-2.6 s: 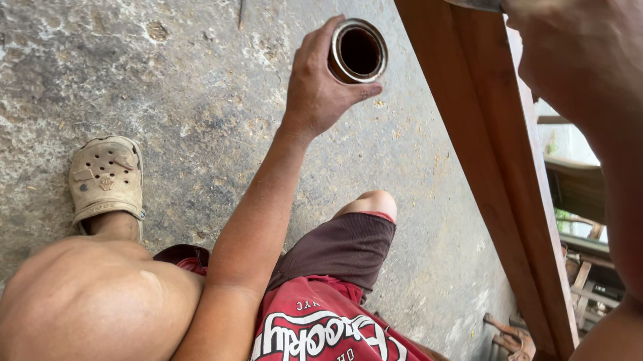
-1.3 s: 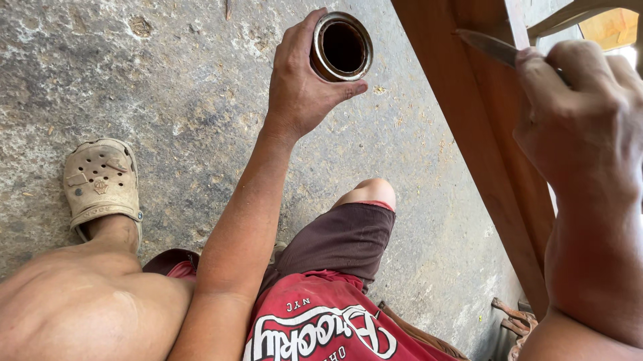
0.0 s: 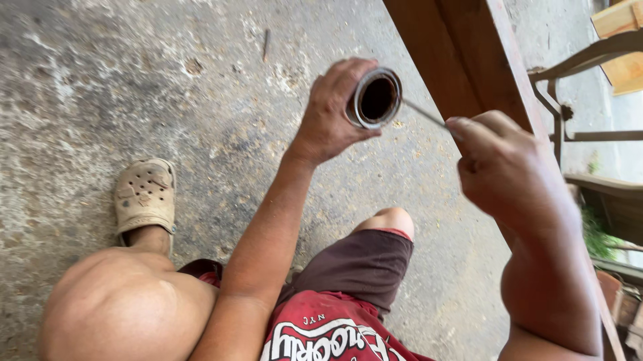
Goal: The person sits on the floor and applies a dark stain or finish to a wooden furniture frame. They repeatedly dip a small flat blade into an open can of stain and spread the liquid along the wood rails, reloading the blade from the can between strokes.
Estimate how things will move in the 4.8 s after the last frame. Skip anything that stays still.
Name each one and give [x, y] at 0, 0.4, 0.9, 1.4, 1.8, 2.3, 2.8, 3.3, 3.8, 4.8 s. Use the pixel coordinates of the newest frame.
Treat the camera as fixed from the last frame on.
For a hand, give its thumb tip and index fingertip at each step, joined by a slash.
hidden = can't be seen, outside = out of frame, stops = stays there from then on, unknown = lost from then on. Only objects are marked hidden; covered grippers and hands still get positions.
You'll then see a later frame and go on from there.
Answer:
small open metal can: [375, 98] [392, 118] [389, 117] [376, 127] [359, 127] [289, 120] [317, 119] [336, 127] [333, 137] [331, 81]
flat metal knife blade: [440, 123] [422, 122] [403, 120] [379, 139] [369, 142] [341, 147] [354, 159] [381, 183] [341, 162] [353, 135]
left hand: [388, 138]/[378, 64] [388, 143]/[398, 82] [396, 136]/[401, 83] [380, 131]/[394, 101] [362, 139]/[370, 103] [307, 145]/[281, 84] [317, 155]/[323, 97] [318, 155]/[353, 114] [324, 165]/[356, 116] [325, 119]/[340, 50]
right hand: [463, 147]/[448, 122] [409, 138]/[409, 134] [408, 130]/[408, 128] [387, 143]/[390, 147] [378, 142]/[373, 135] [355, 153]/[352, 146] [363, 180]/[358, 170] [378, 208]/[382, 199] [344, 181]/[346, 178] [363, 150]/[361, 144]

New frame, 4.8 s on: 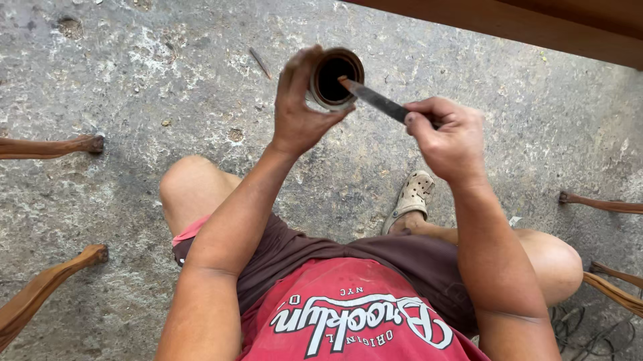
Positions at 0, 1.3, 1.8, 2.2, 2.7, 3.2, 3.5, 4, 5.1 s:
small open metal can: [336, 78] [317, 64] [322, 69] [325, 71] [325, 76] [328, 86] [349, 108] [336, 96] [320, 85]
flat metal knife blade: [392, 108] outside outside outside [426, 52] [415, 94] [377, 95] [398, 97] outside
left hand: [355, 109]/[322, 49] [341, 98]/[311, 19] [345, 105]/[320, 27] [346, 108]/[325, 30] [343, 109]/[323, 33] [350, 125]/[333, 51] [357, 143]/[349, 71] [349, 131]/[336, 60] [340, 120]/[320, 47]
right hand: [412, 115]/[405, 110] [467, 2]/[441, 0] [455, 9]/[455, 4] [462, 1]/outside [448, 82]/[450, 18] [433, 118]/[421, 84] [394, 118]/[381, 91] [414, 114]/[406, 94] [479, 8]/outside

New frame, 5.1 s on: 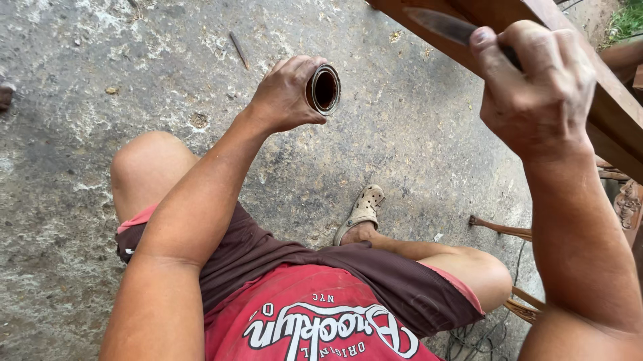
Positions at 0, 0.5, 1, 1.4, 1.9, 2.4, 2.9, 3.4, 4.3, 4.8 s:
flat metal knife blade: [462, 32] [458, 17] [456, 25] [459, 21] [463, 30] [454, 23] [476, 37] [497, 13] hidden hidden
left hand: [335, 127]/[330, 53] [332, 129]/[329, 53] [333, 131]/[333, 57] [333, 130]/[333, 55] [331, 130]/[331, 56] [331, 131]/[327, 57] [327, 134]/[327, 61] [329, 133]/[329, 63] [330, 138]/[335, 67] [331, 138]/[334, 66]
right hand: [503, 59]/[492, 49] [492, 50]/[493, 45] [495, 45]/[489, 38] [490, 46]/[491, 42] [496, 45]/[495, 48] [492, 57]/[484, 47] [521, 49]/[512, 45] [537, 48]/[530, 40] [543, 54]/[543, 36] [541, 52]/[545, 32]

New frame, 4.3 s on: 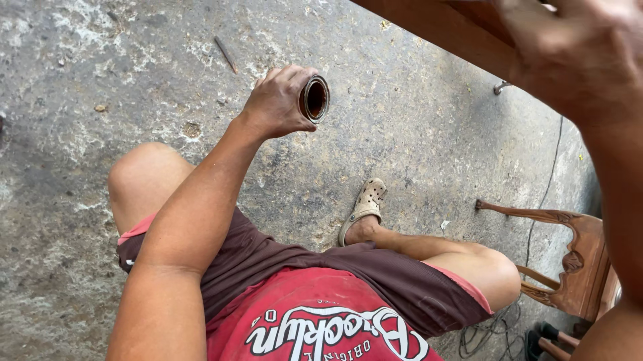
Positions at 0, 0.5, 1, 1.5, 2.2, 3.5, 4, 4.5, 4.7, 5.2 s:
small open metal can: [313, 99] [313, 99] [315, 99] [313, 98] [312, 97] [317, 96] [344, 132] [354, 142] [352, 142] [348, 138]
flat metal knife blade: hidden hidden [493, 6] [510, 9] [510, 14] [383, 120] [364, 143] stops
left hand: [323, 137]/[321, 64] [323, 137]/[321, 64] [323, 136]/[322, 66] [322, 133]/[320, 62] [320, 135]/[317, 62] [335, 129]/[328, 55] [346, 152]/[353, 103] [353, 165]/[364, 117] [355, 170]/[364, 119] [353, 165]/[358, 116]
right hand: [531, 35]/[529, 16] [529, 34]/[530, 13] [524, 32]/[525, 17] [526, 31]/[529, 20] [539, 31]/[530, 20] [406, 137]/[395, 121] [377, 158]/[374, 146] [368, 164]/[368, 161] [369, 164]/[370, 159] [376, 159]/[378, 160]

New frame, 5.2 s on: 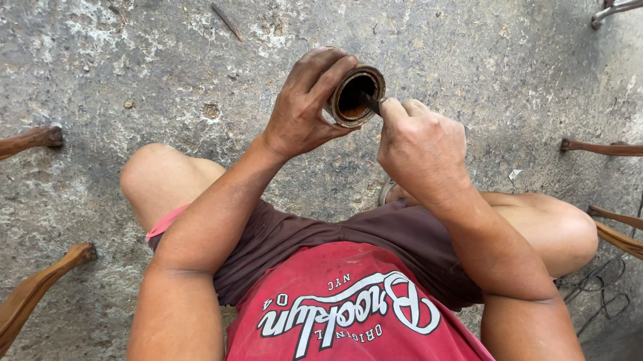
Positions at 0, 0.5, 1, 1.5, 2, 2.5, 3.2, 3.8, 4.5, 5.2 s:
small open metal can: [354, 95] [347, 93] [321, 58] [310, 39] [272, 3] [263, 1] [264, 7] [268, 12] [272, 12] [274, 13]
flat metal knife blade: [373, 104] [360, 104] [379, 88] [370, 79] [383, 56] outside outside outside outside outside
left hand: [367, 126]/[358, 65] [357, 121]/[349, 60] [347, 100]/[308, 16] [338, 82]/outside [315, 42]/outside [312, 36]/outside [310, 44]/outside [313, 46]/outside [314, 51]/outside [316, 48]/outside
right hand: [389, 116]/[390, 118] [373, 111]/[374, 114] [402, 95]/[399, 87] [392, 94]/[390, 80] [398, 67]/[397, 53] outside outside outside outside outside

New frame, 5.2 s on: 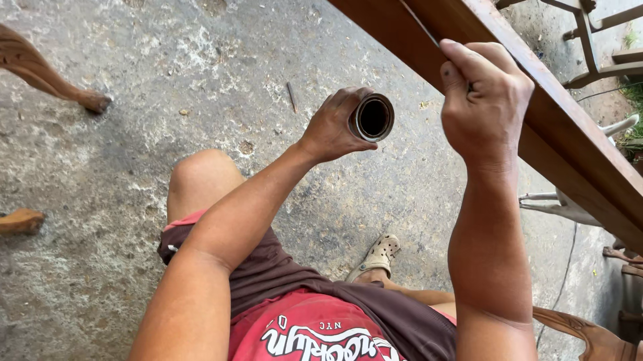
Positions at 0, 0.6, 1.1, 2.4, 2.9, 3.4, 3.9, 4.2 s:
flat metal knife blade: [433, 38] [439, 39] [445, 40] outside outside outside outside outside
right hand: [449, 64]/[442, 44] [456, 67]/[449, 49] [463, 50]/[452, 34] [392, 17]/outside [387, 17]/outside [383, 11]/outside [377, 7]/outside [376, 1]/outside

